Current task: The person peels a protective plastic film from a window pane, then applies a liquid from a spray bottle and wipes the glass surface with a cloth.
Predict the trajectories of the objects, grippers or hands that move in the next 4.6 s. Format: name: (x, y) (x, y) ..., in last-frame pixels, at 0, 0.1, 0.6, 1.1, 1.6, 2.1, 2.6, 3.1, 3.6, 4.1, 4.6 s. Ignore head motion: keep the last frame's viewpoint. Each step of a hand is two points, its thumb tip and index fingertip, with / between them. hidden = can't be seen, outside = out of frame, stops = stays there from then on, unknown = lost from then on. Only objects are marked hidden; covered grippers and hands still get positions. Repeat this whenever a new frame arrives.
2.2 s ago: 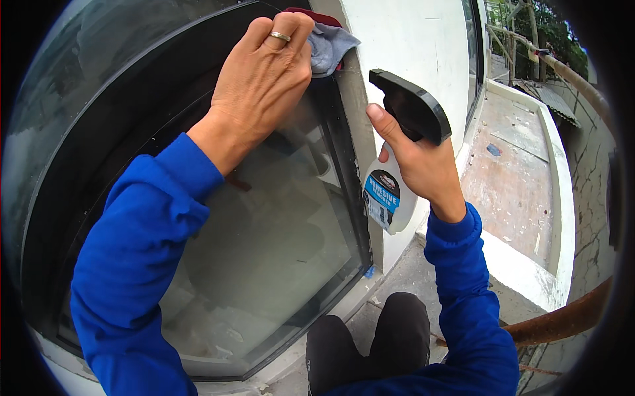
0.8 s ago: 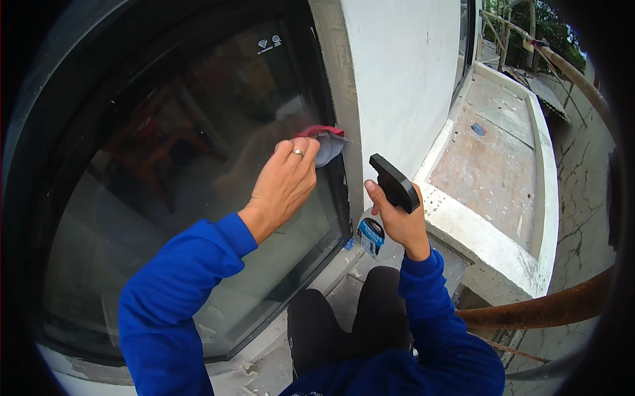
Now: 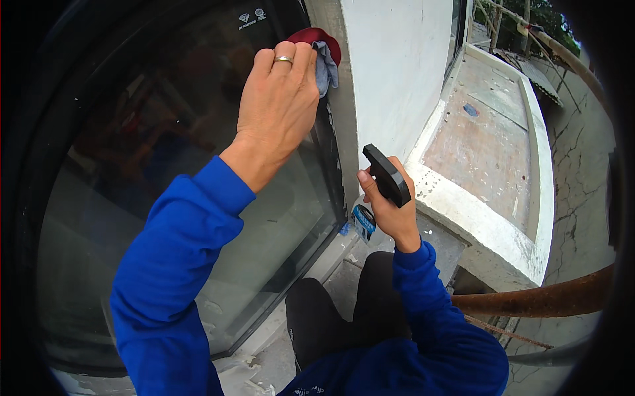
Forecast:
adhesive remover spray bottle: (375, 196) (375, 198) (386, 207) (376, 225) (374, 240) (364, 237) (343, 232) (310, 254) (317, 278) (274, 308) (252, 313)
red, blue and grey cloth: (317, 59) (322, 84) (341, 174) (338, 222) (341, 212) (310, 253) (112, 257) (146, 327) (156, 375) (159, 373) (155, 360)
left hand: (299, 85)/(306, 57) (309, 113)/(316, 87) (328, 193)/(326, 179) (330, 229)/(327, 220) (339, 227)/(336, 219) (301, 265)/(302, 253) (147, 284)/(109, 258) (156, 340)/(143, 339) (156, 379)/(151, 378) (161, 379)/(152, 378) (158, 358)/(149, 359)
right hand: (359, 172)/(369, 180) (360, 176)/(370, 185) (367, 204)/(376, 197) (363, 224)/(373, 218) (358, 232)/(366, 226) (350, 232)/(361, 226) (322, 223)/(332, 214) (293, 249)/(302, 238) (296, 273)/(302, 261) (247, 302)/(256, 292) (233, 317)/(238, 301)

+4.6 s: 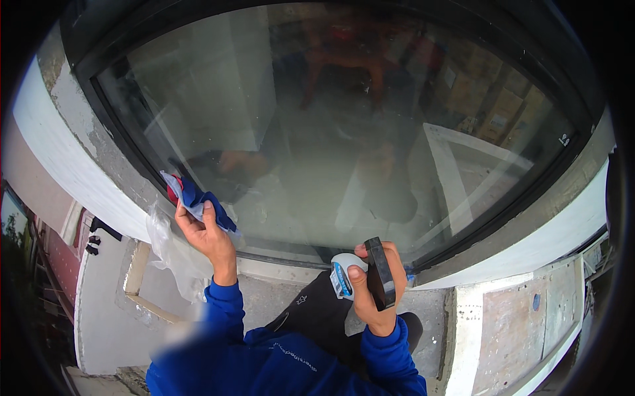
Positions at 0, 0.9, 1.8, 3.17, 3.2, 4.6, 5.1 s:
adhesive remover spray bottle: (363, 275) (337, 295) (357, 283) (437, 282) (438, 283) (479, 283) (457, 313)
red, blue and grey cloth: (196, 201) (203, 206) (203, 207) (202, 212) (203, 212) (239, 172) (261, 188)
left hand: (202, 203)/(191, 193) (205, 204)/(198, 201) (206, 205)/(200, 201) (196, 204)/(191, 196) (196, 204)/(191, 196) (247, 178)/(231, 160) (262, 191)/(233, 152)
right hand: (345, 262)/(362, 255) (328, 290)/(336, 275) (340, 276)/(351, 270) (467, 262)/(450, 262) (469, 263)/(454, 261) (511, 246)/(488, 251) (494, 290)/(478, 286)

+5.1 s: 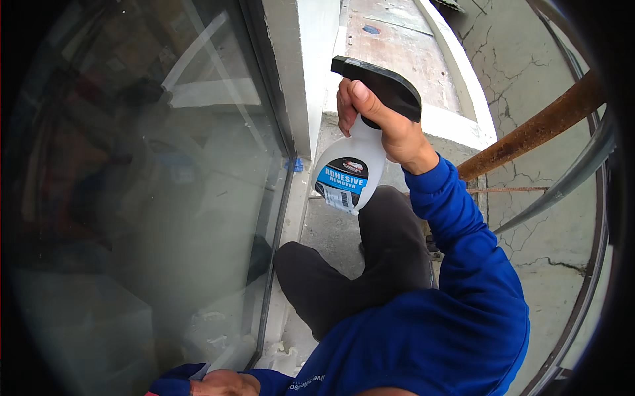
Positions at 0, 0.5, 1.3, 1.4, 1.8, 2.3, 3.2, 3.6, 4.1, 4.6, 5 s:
adhesive remover spray bottle: (361, 144) (344, 170) (365, 152) (374, 148) (342, 159) (340, 185) (361, 229) (365, 203) (308, 303) (307, 263) (333, 236)
red, blue and grey cloth: (179, 381) (181, 384) (167, 388) outside (166, 391) (168, 392) hidden (122, 325) (152, 363) (165, 363) (260, 286)
left hand: (181, 385)/outside (178, 385)/outside (171, 381)/(154, 395) (171, 384)/outside (177, 382)/(157, 393) (189, 382)/(166, 388) unknown
right hand: (348, 84)/(332, 104) (344, 107)/(332, 135) (386, 96)/(372, 104) (383, 96)/(366, 101) (334, 115)/(335, 131) (339, 137)/(333, 153) (351, 186)/(343, 196) (381, 145)/(362, 161) (339, 315)/(290, 267) (318, 238)/(299, 229) (347, 157)/(316, 194)

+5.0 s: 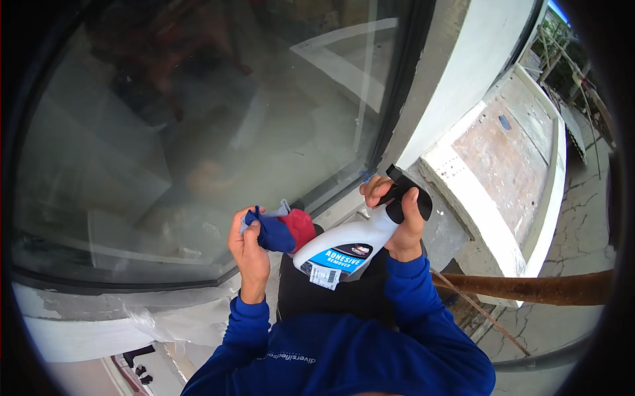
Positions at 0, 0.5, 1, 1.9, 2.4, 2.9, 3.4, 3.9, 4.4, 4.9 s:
adhesive remover spray bottle: (363, 236) (373, 257) (343, 252) (319, 239) (316, 259) (319, 253) (349, 244) (354, 247) (362, 247) (365, 250)
red, blue and grey cloth: (281, 228) hidden hidden (349, 266) (336, 260) (341, 261) (337, 275) (334, 287) (335, 292) (335, 297)
left hand: (252, 223)/(262, 210) (357, 293)/(355, 269) (323, 271)/(327, 252) (319, 240)/(319, 220) (314, 241)/(315, 219) (314, 240)/(316, 219) (324, 244)/(327, 226) (304, 238)/(322, 234) (312, 240)/(332, 240) (317, 244)/(336, 244)
right hand: (416, 192)/(377, 199) (385, 208)/(369, 209) (359, 213)/(355, 216) (319, 255)/(339, 226) (328, 261)/(346, 259) (329, 265)/(351, 255) (353, 248)/(366, 246) (365, 239)/(368, 235) (388, 237)/(384, 220) (380, 238)/(381, 229)

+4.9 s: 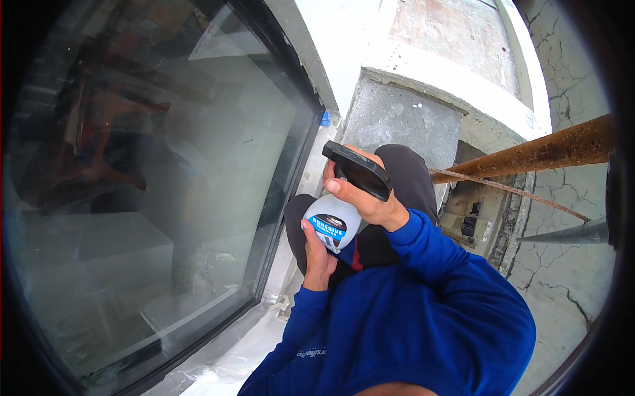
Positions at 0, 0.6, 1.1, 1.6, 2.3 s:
red, blue and grey cloth: (350, 257) (298, 215) (349, 258) (342, 259) (339, 262)
left hand: (298, 220)/(321, 205) (321, 233)/(302, 220) (310, 217)/(340, 215) (312, 218)/(335, 213) (310, 216)/(331, 214)
right hand: (327, 191)/(329, 177) (356, 135)/(342, 138) (335, 176)/(330, 165) (314, 180)/(317, 174) (313, 163)/(320, 155)

